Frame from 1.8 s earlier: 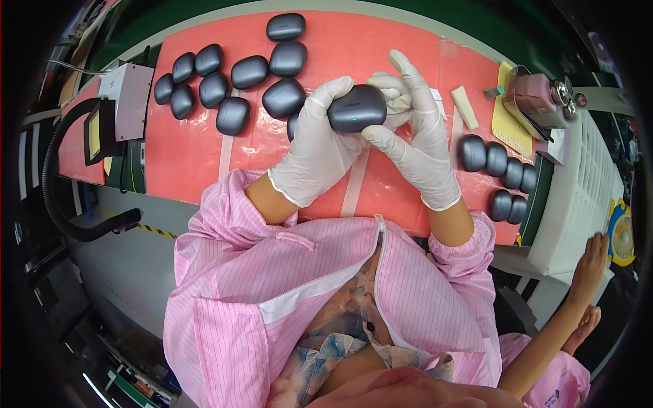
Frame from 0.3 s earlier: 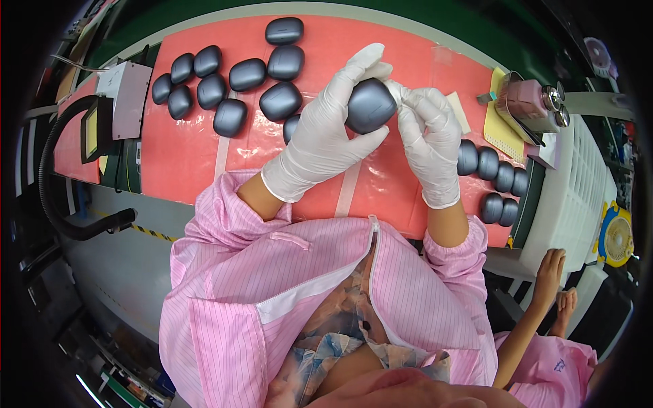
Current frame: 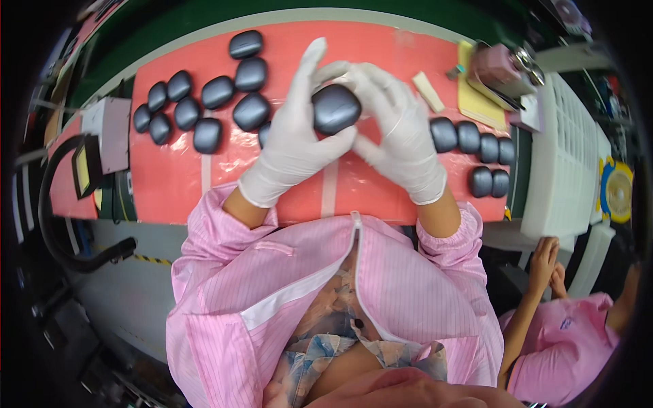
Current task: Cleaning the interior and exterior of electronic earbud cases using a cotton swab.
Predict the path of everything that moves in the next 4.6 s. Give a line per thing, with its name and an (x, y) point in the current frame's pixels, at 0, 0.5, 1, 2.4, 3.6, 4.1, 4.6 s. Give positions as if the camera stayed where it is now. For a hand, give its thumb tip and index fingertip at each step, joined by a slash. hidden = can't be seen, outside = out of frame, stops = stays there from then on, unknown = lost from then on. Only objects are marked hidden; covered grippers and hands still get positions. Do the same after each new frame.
dark gray earbud case: (335, 109) (452, 171) (463, 171) stops
dark gray earbud case: hidden hidden hidden hidden (323, 84) (344, 104) (321, 90)
white cleaning cloth: (359, 87) (367, 92) (356, 96) (324, 92) hidden hidden hidden
left hand: (352, 132)/(329, 50) (375, 168)/(382, 116) (347, 189)/(363, 141) outside (324, 105)/(320, 74) (342, 128)/(334, 93) (316, 104)/(311, 81)
right hand: (357, 129)/(344, 86) (443, 174)/(458, 157) (378, 119)/(378, 91) (321, 109)/(319, 102) (353, 77)/(343, 66) (352, 96)/(348, 77) (330, 92)/(329, 70)

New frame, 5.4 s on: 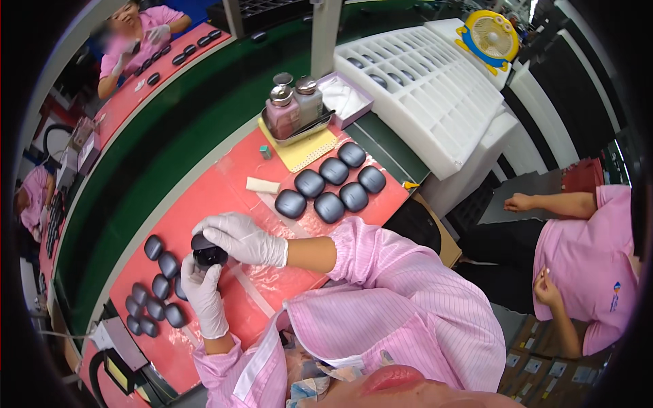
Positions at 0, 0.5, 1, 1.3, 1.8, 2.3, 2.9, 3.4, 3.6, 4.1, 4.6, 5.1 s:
dark gray earbud case: (208, 252) (225, 271) (219, 385) (210, 393) (199, 391) (185, 259) (186, 268) (192, 268) (192, 268) (186, 274) (186, 276) (190, 271)
white cleaning cloth: hidden (201, 251) (212, 234) (222, 242) (291, 75) (293, 84) (194, 224) (199, 244) (201, 261) (206, 263) (206, 242) (211, 285)
left hand: (214, 264)/(201, 251) (211, 269)/(221, 243) (205, 393)/(212, 380) (196, 401)/(197, 394) (180, 397)/(198, 371) (145, 250)/(188, 225) (154, 257)/(187, 239) (160, 256)/(193, 239) (162, 258)/(194, 243) (173, 272)/(185, 245) (162, 286)/(186, 241) (166, 276)/(189, 240)
right hand: (206, 247)/(199, 236) (213, 236)/(204, 239) (220, 235)/(211, 228) (230, 241)/(220, 240) (295, 76)/(294, 69) (292, 89)/(286, 82) (210, 230)/(189, 233) (216, 237)/(194, 242) (215, 251)/(199, 254) (220, 254)/(208, 258) (221, 242)/(206, 249) (214, 269)/(208, 272)

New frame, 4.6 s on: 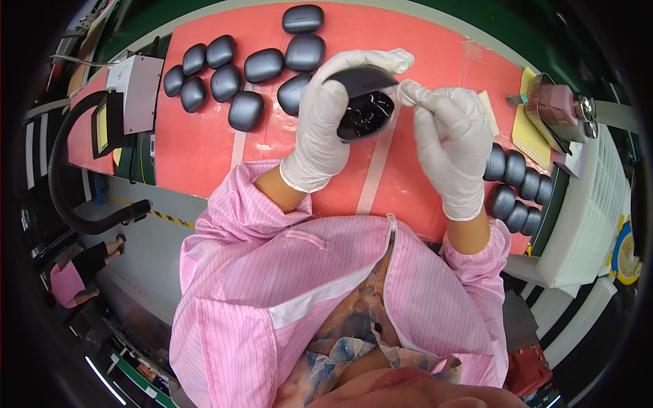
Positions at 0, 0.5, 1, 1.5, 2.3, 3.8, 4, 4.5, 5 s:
dark gray earbud case: (363, 104) (374, 104) (368, 98) (358, 94) (223, 223) (392, 86) (387, 95) (385, 102) (391, 101)
white cleaning cloth: (410, 93) (375, 147) (416, 89) (404, 96) (429, 81) (393, 101) (435, 82) (448, 102) (424, 105)
left hand: (330, 86)/(395, 65) (344, 77)/(401, 68) (348, 73)/(392, 60) (308, 67)/(385, 47) (194, 207)/(240, 207) (355, 61)/(412, 44) (357, 59)/(415, 59) (348, 83)/(419, 65) (357, 84)/(417, 65)
right hand: (423, 113)/(404, 100) (406, 139)/(390, 131) (419, 113)/(408, 90) (399, 132)/(388, 111) (426, 92)/(424, 72) (429, 118)/(417, 98) (445, 104)/(438, 91) (459, 114)/(454, 106) (438, 117)/(428, 103)

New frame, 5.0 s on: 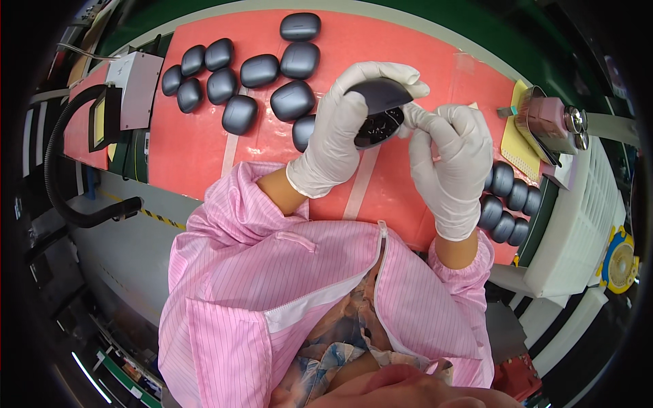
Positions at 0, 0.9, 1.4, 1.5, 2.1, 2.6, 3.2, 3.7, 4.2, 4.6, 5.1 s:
dark gray earbud case: (379, 111) (363, 93) (370, 97) (376, 102) (370, 109) (349, 81) (376, 107) (382, 98) (433, 205) (467, 208) (469, 210)
dark gray earbud case: (304, 134) (304, 134) (304, 134) (304, 134) (304, 134) (304, 134) (304, 134) (304, 134) (304, 134) (321, 135) (331, 152)
white cleaning cloth: (412, 115) (364, 112) (435, 93) (425, 82) (390, 82) (389, 131) (400, 124) (413, 116) stops
left hand: (344, 94)/(407, 76) (325, 51)/(388, 62) (332, 50)/(398, 75) (346, 51)/(403, 87) (353, 56)/(401, 93) (310, 37)/(379, 63) (358, 85)/(413, 93) (398, 124)/(405, 64) (402, 196)/(424, 135) (319, 153)/(324, 113) (341, 152)/(353, 126)
right hand: (426, 127)/(416, 114) (396, 127)/(375, 112) (446, 104)/(443, 85) (438, 99)/(432, 79) (404, 98)/(384, 84) (416, 116)/(406, 95) (379, 143)/(396, 77) (420, 124)/(470, 67) (427, 208)/(446, 189) (458, 208)/(474, 191) (350, 165)/(341, 116)

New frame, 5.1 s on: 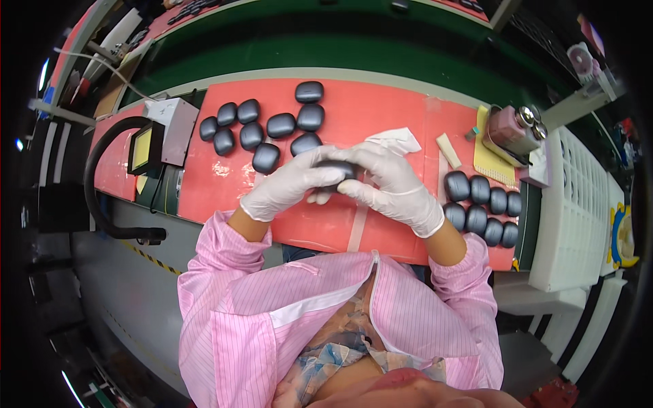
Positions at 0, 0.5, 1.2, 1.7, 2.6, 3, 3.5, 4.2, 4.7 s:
dark gray earbud case: (335, 174) (373, 149) (351, 197) (190, 234) (289, 199) (332, 162) (350, 144) (344, 148) (339, 141)
white cleaning cloth: (395, 142) (395, 142) (395, 142) (366, 149) (308, 193) (359, 163) (366, 153) (367, 145) (528, 114)
left hand: (341, 175)/(350, 162) (377, 169)/(374, 150) (345, 187)/(373, 173) (185, 229)/(188, 225) (264, 164)/(309, 174) (310, 125)/(354, 142) (319, 112)/(374, 124) (322, 120)/(369, 133) (315, 111)/(364, 122)
right hand: (350, 186)/(340, 152) (393, 140)/(385, 131) (389, 148)/(378, 143) (373, 156)/(368, 145) (333, 197)/(302, 193) (371, 174)/(357, 169) (383, 163)/(368, 150) (376, 161)/(365, 146) (535, 119)/(533, 110)

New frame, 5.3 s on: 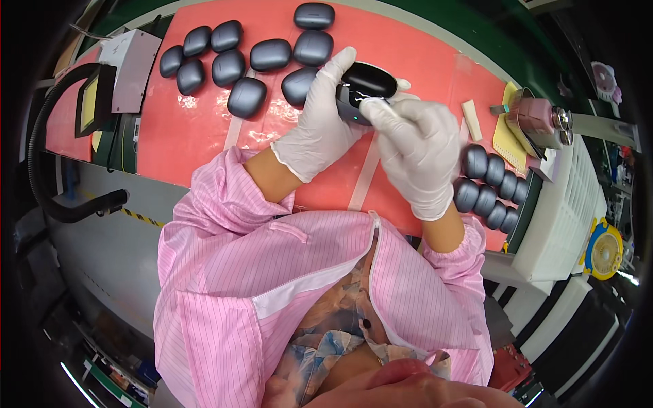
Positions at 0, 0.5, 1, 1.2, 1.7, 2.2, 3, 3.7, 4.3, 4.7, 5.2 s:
dark gray earbud case: (364, 95) (362, 92) (365, 101) (368, 97) (368, 95) (372, 88) (377, 103) (376, 104) (374, 99) (377, 91) (365, 91)
white cleaning cloth: (373, 109) (426, 96) (399, 110) (420, 99) (413, 98) (373, 145) (388, 116) (440, 108) (406, 117) (404, 113) (429, 90)
left hand: (338, 47)/(391, 75) (340, 44)/(404, 76) (343, 51)/(395, 80) (348, 47)/(401, 79) (346, 43)/(396, 78) (362, 92)/(389, 55) (361, 73)/(402, 78) (337, 59)/(408, 75) (330, 72)/(401, 67) (353, 62)/(396, 60) (327, 43)/(388, 72)
right hand: (387, 125)/(366, 106) (423, 111)/(424, 96) (405, 114)/(401, 109) (419, 108)/(416, 98) (415, 113)/(407, 105) (375, 133)/(370, 107) (412, 126)/(402, 113) (445, 123)/(434, 110) (416, 133)/(411, 116) (391, 138)/(389, 120) (428, 106)/(427, 90)

